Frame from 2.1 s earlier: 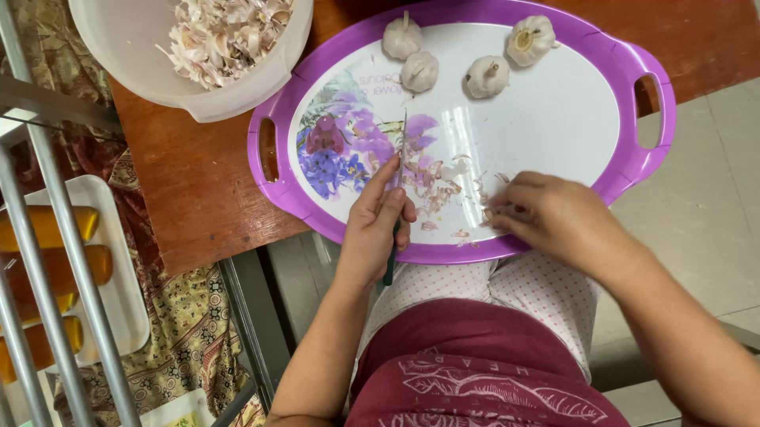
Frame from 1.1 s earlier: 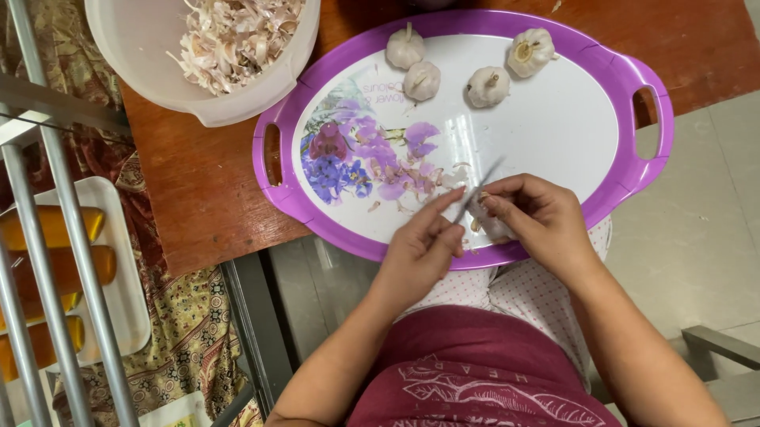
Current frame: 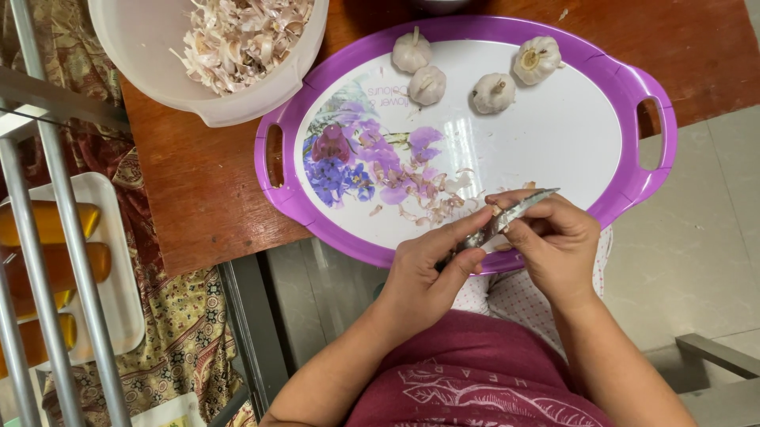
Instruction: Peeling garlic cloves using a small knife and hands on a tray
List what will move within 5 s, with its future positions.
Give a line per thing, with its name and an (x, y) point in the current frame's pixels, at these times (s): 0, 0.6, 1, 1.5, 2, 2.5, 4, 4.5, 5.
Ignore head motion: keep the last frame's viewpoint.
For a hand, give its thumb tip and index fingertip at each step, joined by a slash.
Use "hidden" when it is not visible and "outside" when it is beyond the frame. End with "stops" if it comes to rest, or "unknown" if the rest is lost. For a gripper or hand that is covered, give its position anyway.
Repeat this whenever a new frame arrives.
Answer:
small knife with dark green handle: (490, 230) (492, 237) (481, 237) (483, 236) (482, 231) (475, 223) (483, 225) (462, 223) (485, 224)
small garlic clove: (496, 211) (497, 216) (489, 214) (492, 214) (488, 214) (486, 212) (490, 208) (507, 199) (494, 209)
left hand: (483, 250)/(492, 205) (486, 258)/(496, 213) (479, 257)/(483, 219) (476, 259)/(483, 218) (478, 250)/(484, 218) (472, 236)/(480, 211) (476, 244)/(481, 211) (461, 231)/(465, 200) (481, 245)/(486, 208)
right hand: (496, 222)/(508, 218) (503, 230)/(515, 228) (490, 231)/(504, 225) (498, 230)/(510, 224) (493, 228)/(506, 222) (483, 214)/(494, 209) (489, 217)/(493, 197) (506, 201)/(508, 187) (499, 209)/(499, 196)

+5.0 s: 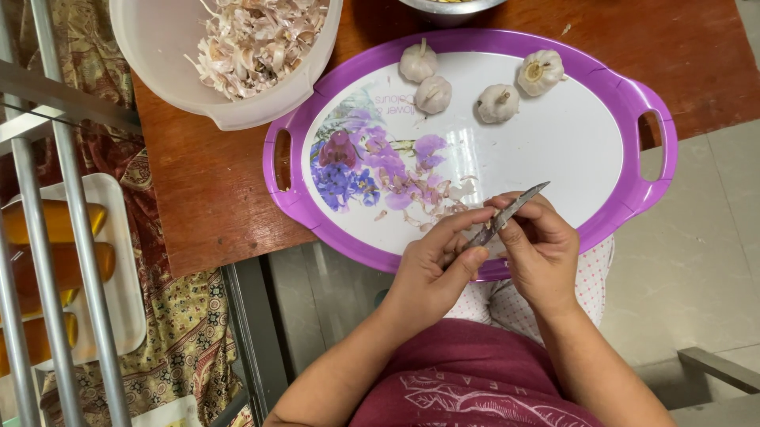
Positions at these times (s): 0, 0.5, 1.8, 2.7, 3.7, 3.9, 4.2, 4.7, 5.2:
small knife with dark green handle: (488, 230) (479, 234) (488, 229) (491, 234) (461, 233) (471, 235) (477, 238) stops
small garlic clove: (496, 216) (495, 208) (496, 211) (500, 211) (509, 207) (505, 207) (500, 209) (493, 209) (492, 210)
left hand: (484, 250)/(489, 215) (478, 242)/(486, 208) (482, 246)/(491, 209) (482, 253)/(489, 208) (461, 240)/(470, 198) (471, 248)/(479, 202) (475, 250)/(487, 206) stops
right hand: (501, 217)/(502, 203) (498, 211)/(503, 200) (494, 219)/(498, 202) (506, 216)/(512, 200) (517, 213)/(519, 193) (512, 215)/(514, 195) (507, 217)/(510, 200) (497, 219)/(500, 202) (496, 215)/(492, 199)

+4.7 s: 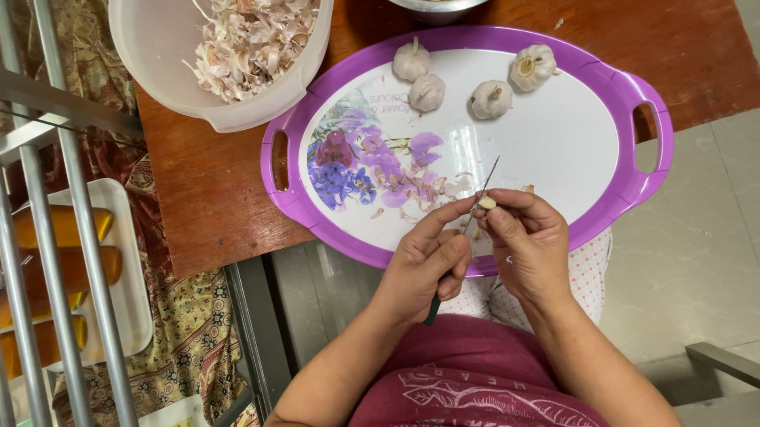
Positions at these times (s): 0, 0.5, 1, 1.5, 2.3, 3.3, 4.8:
small knife with dark green handle: (464, 232) (465, 234) (441, 223) (464, 220) (441, 204) (411, 209) (473, 227)
left hand: (465, 238)/(475, 202) (462, 240)/(474, 203) (443, 231)/(447, 190) (463, 231)/(471, 185) (438, 213)/(450, 174) (410, 214)/(417, 185) (471, 243)/(474, 209)
right hand: (491, 213)/(493, 196) (489, 209)/(485, 193) (508, 199)/(499, 181) (487, 199)/(484, 180) (494, 197)/(488, 177) outside/(486, 7) (481, 217)/(489, 202)

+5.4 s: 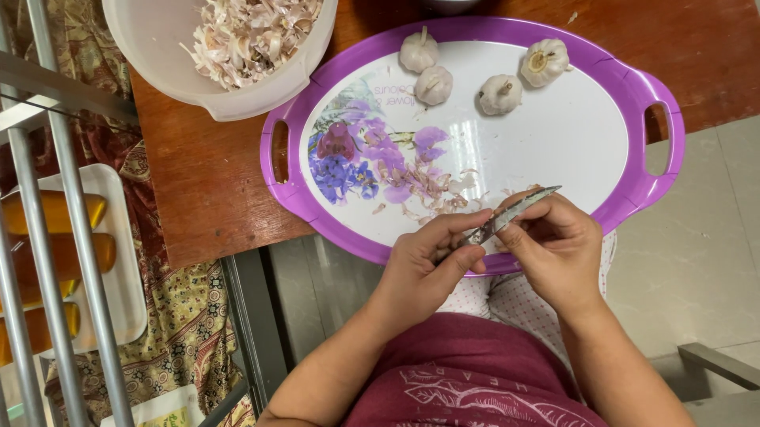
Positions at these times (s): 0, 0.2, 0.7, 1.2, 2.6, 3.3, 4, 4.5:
small knife with dark green handle: (487, 230) (488, 229) (477, 232) (483, 237) (486, 232) (482, 233) (487, 226) (472, 224)
left hand: (480, 247)/(489, 216) (481, 247)/(488, 218) (473, 240)/(483, 219) (480, 246)/(491, 225) (481, 245)/(492, 214) (479, 249)/(489, 208) (472, 240)/(494, 204) (468, 238)/(482, 205)
right hand: (492, 223)/(509, 224) (494, 223)/(509, 223) (491, 217)/(502, 211) (506, 225)/(508, 212) (499, 218)/(508, 214) (497, 217)/(502, 208) (497, 222)/(502, 215) (490, 211)/(496, 200)

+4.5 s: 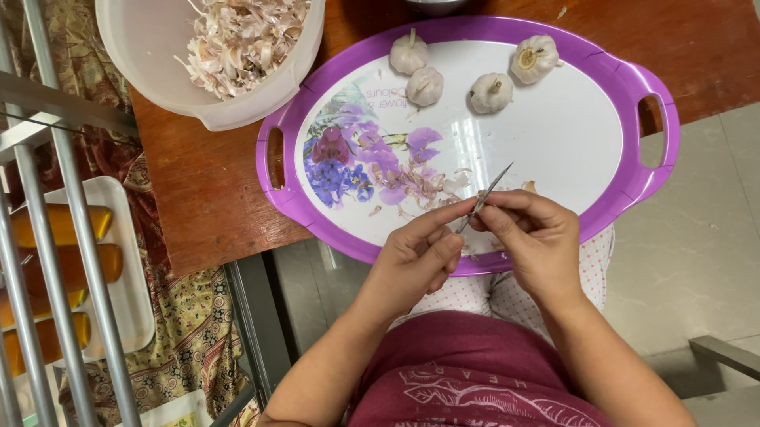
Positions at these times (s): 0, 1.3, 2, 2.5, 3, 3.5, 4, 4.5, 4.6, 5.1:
small knife with dark green handle: (463, 224) (458, 236) (435, 220) (415, 214) (418, 215) (422, 214) (417, 213) (423, 212) (438, 216) (478, 219)
small garlic clove: (480, 206) (481, 209) (490, 192) hidden hidden hidden hidden hidden hidden hidden
slim garlic clove: hidden hidden hidden hidden (502, 245) (502, 245) (498, 245) (486, 200) (488, 197) (491, 205)
left hand: (459, 238)/(473, 205) (452, 242)/(468, 210) (436, 225)/(443, 188) (420, 209)/(419, 181) (422, 213)/(425, 196) (422, 213)/(425, 199) (420, 213)/(417, 195) (425, 217)/(429, 185) (442, 224)/(443, 188) (476, 238)/(480, 197)
right hand: (482, 211)/(488, 199) (483, 207)/(480, 200) (499, 191)/(489, 181) (489, 37)/(493, 16) (511, 204)/(500, 192) (524, 212)/(522, 200) (511, 250)/(505, 238) (490, 206)/(487, 187) (491, 202)/(491, 184) (491, 208)/(500, 198)

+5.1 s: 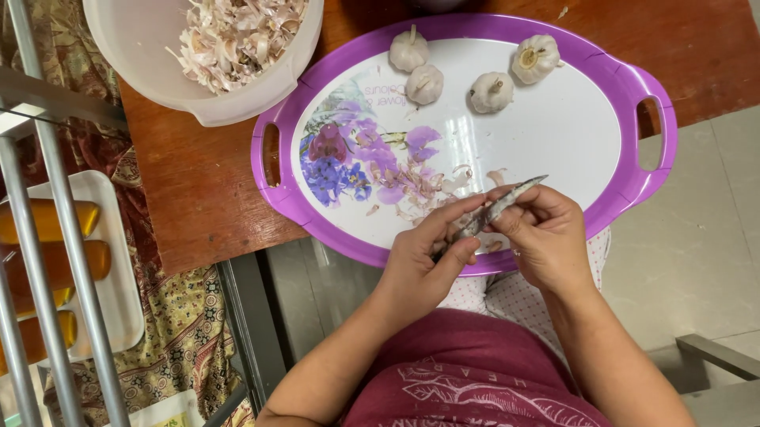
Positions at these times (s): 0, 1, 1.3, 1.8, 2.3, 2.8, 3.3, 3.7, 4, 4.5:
small knife with dark green handle: (479, 222) (451, 224) (484, 232) (478, 231) (489, 237) (488, 235) (479, 228) (466, 235) (486, 227) (487, 224)
left hand: (476, 240)/(481, 199) (452, 238)/(458, 200) (474, 250)/(479, 209) (470, 247)/(477, 204) (480, 252)/(489, 209) (482, 251)/(492, 210) (476, 244)/(487, 211) (464, 243)/(475, 210) (479, 248)/(481, 205) (479, 239)/(490, 206)
right hand: (490, 210)/(499, 199) (503, 209)/(505, 198) (506, 213)/(501, 195) (494, 213)/(505, 196) (492, 220)/(505, 207) (490, 225)/(512, 225) (487, 218)/(504, 210) (502, 209)/(510, 198) (499, 211)/(504, 198) (492, 213)/(499, 196)

